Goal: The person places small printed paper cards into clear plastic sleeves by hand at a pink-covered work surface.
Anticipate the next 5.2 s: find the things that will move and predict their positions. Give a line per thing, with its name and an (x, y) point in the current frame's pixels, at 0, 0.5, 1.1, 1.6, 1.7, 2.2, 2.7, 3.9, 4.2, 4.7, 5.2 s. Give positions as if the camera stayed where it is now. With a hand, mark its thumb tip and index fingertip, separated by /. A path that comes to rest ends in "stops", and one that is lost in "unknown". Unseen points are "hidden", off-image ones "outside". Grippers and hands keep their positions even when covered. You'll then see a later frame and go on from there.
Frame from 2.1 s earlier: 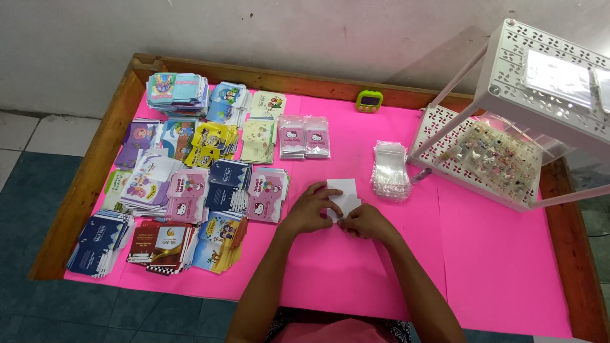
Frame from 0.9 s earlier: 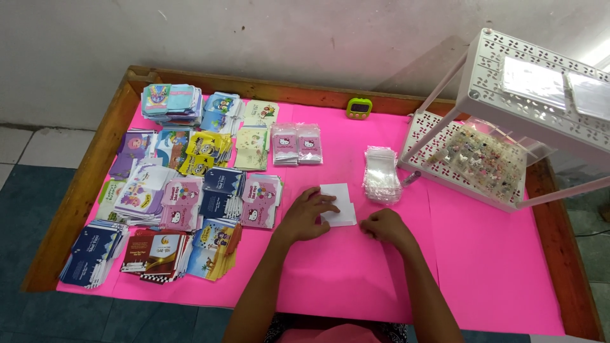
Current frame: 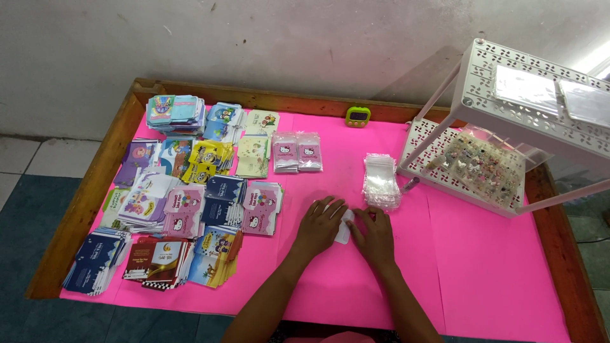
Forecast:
pink Hello Kitty paper card with white back: (338, 224) (335, 222) (333, 221) (328, 220) (328, 220) (327, 219) (329, 220) (331, 220) (330, 219) (336, 220) (338, 191)
left hand: (339, 219)/(345, 208) (337, 218)/(344, 213) (337, 219)/(344, 213) (338, 222)/(343, 214) (338, 223)/(343, 214) (339, 225)/(341, 213) (337, 225)/(339, 213) (336, 225)/(341, 212) (337, 225)/(341, 212) (336, 221)/(341, 214) (334, 205)/(336, 192)
right hand: (348, 222)/(355, 211) (348, 222)/(355, 213) (351, 225)/(350, 213) (350, 225)/(351, 215) (349, 225)/(352, 217) (352, 226)/(353, 215) (355, 223)/(354, 218) (357, 217)/(361, 227) (355, 214)/(357, 223) (351, 216)/(356, 210) (349, 204)/(351, 201)

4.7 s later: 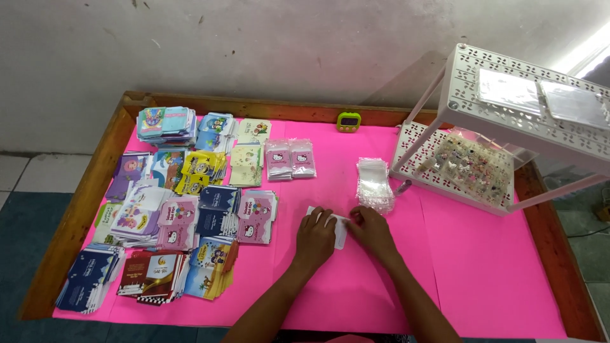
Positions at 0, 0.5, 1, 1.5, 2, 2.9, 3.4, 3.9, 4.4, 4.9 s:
pink Hello Kitty paper card with white back: (330, 227) (330, 197) (349, 194) (345, 190) (340, 190) (342, 193) (343, 207) (345, 208) stops
left hand: (330, 227)/(334, 220) (327, 212)/(329, 199) (335, 206)/(336, 206) (331, 204)/(330, 211) (329, 204)/(329, 211) (331, 210)/(330, 212) (337, 217)/(337, 218) (336, 213)/(337, 213) (340, 218)/(339, 218) (334, 215)/(336, 215)
right hand: (345, 222)/(350, 216) (343, 210)/(344, 207) (333, 209)/(339, 214) (342, 202)/(339, 212) (356, 197)/(344, 210) (360, 200)/(356, 212) (356, 208)/(352, 199) (345, 208)/(345, 208) (338, 212)/(343, 208) (335, 214)/(339, 210)

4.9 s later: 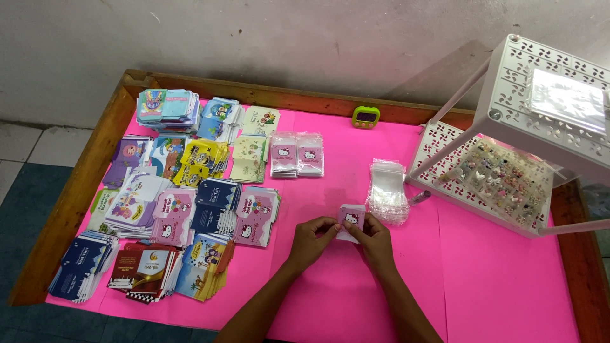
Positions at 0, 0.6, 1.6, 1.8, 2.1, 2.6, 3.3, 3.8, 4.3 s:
pink Hello Kitty paper card with white back: (351, 222) (350, 222) (351, 222) (351, 223) (352, 225) (347, 220) (341, 217) (339, 217) (332, 205)
left hand: (338, 224)/(340, 225) (338, 225)/(339, 223) (338, 226)/(339, 224) (338, 226)/(340, 225) (339, 227)/(340, 227) (332, 222)/(333, 222) (325, 221)/(328, 220) (324, 221)/(326, 221) (321, 213)/(324, 214)
right hand: (339, 225)/(344, 220) (339, 225)/(345, 220) (357, 215)/(356, 218) (357, 214)/(355, 218) (360, 211)/(356, 215) (350, 222)/(350, 228) (345, 233)/(346, 227) (344, 235)/(345, 229) (343, 230)/(343, 217)

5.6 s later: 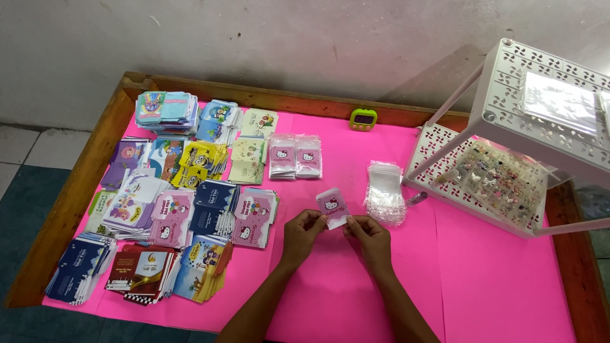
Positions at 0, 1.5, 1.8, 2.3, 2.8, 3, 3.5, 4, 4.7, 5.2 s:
pink Hello Kitty paper card with white back: (334, 208) (339, 217) (343, 221) (345, 224) (331, 250) (333, 249) (325, 239) (329, 224) (329, 244) (335, 245)
left hand: (325, 217)/(327, 219) (327, 223)/(328, 225) (330, 227)/(332, 229) (333, 230)/(334, 231) (333, 226)/(331, 225) (334, 225)/(331, 227) (321, 218)/(323, 219) (315, 208)/(319, 211) (331, 225)/(331, 224) (334, 236)/(330, 236)
right hand: (348, 221)/(346, 221) (344, 218)/(341, 219) (350, 218)/(350, 221) (353, 216)/(350, 218) (334, 234)/(330, 234) (336, 233)/(333, 234) (338, 236)/(337, 239) (337, 227)/(338, 222) (337, 228)/(337, 222) (349, 224)/(346, 226)

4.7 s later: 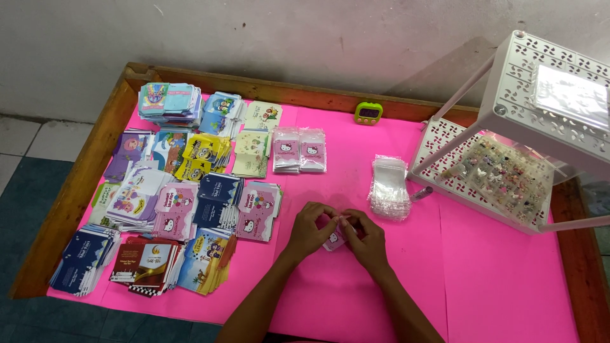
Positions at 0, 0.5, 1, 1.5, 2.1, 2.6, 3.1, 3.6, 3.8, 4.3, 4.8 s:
pink Hello Kitty paper card with white back: (334, 237) (340, 239) (339, 240) (336, 243) (332, 218) (343, 225) (326, 213) (344, 212) (350, 210) (343, 202) (345, 213)
left hand: (336, 218)/(336, 217) (339, 230)/(334, 229) (340, 224)/(338, 223) (337, 220)/(337, 220) (319, 203)/(322, 203) (330, 208)/(330, 198) (314, 198)/(315, 202) (328, 203)/(327, 196) (336, 213)/(333, 207) (329, 208)/(322, 196) (331, 220)/(332, 218)
right hand: (342, 222)/(342, 215) (354, 217)/(351, 220) (348, 220)/(346, 224) (343, 224)/(340, 225) (362, 213)/(360, 210) (349, 218)/(345, 215) (357, 221)/(356, 219) (351, 217)/(351, 216) (345, 217)/(352, 209) (359, 218)/(369, 200) (390, 206)/(391, 199)

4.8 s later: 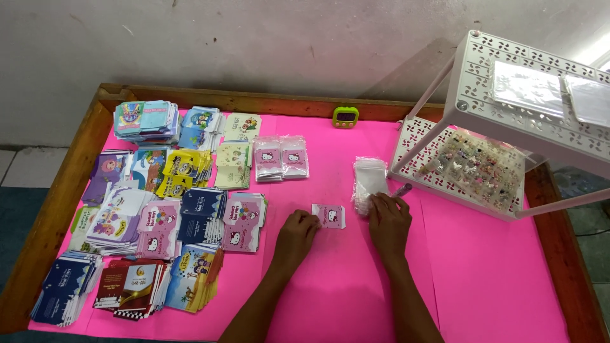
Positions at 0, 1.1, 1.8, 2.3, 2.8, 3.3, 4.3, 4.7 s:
pink Hello Kitty paper card with white back: (329, 216) (328, 222) (326, 230) (333, 216) (320, 227) (317, 224) (318, 215) (326, 210)
clear plastic sleeve: (371, 185) (286, 210) (295, 212) (292, 209) (292, 205) (299, 202) (318, 219) (326, 213)
left hand: (316, 225)/(317, 223) (288, 205)/(280, 195) (293, 208)/(285, 194) (295, 206)/(287, 195) (303, 210)/(296, 194) (308, 213)/(299, 195) (321, 217)/(315, 194) (309, 211)/(309, 205)
right hand: (373, 206)/(372, 199) (328, 228)/(341, 211) (331, 229)/(334, 219) (343, 217)/(346, 211) (328, 226)/(331, 219) (327, 225)/(335, 211) (326, 229)/(333, 210) (335, 221)/(345, 208)

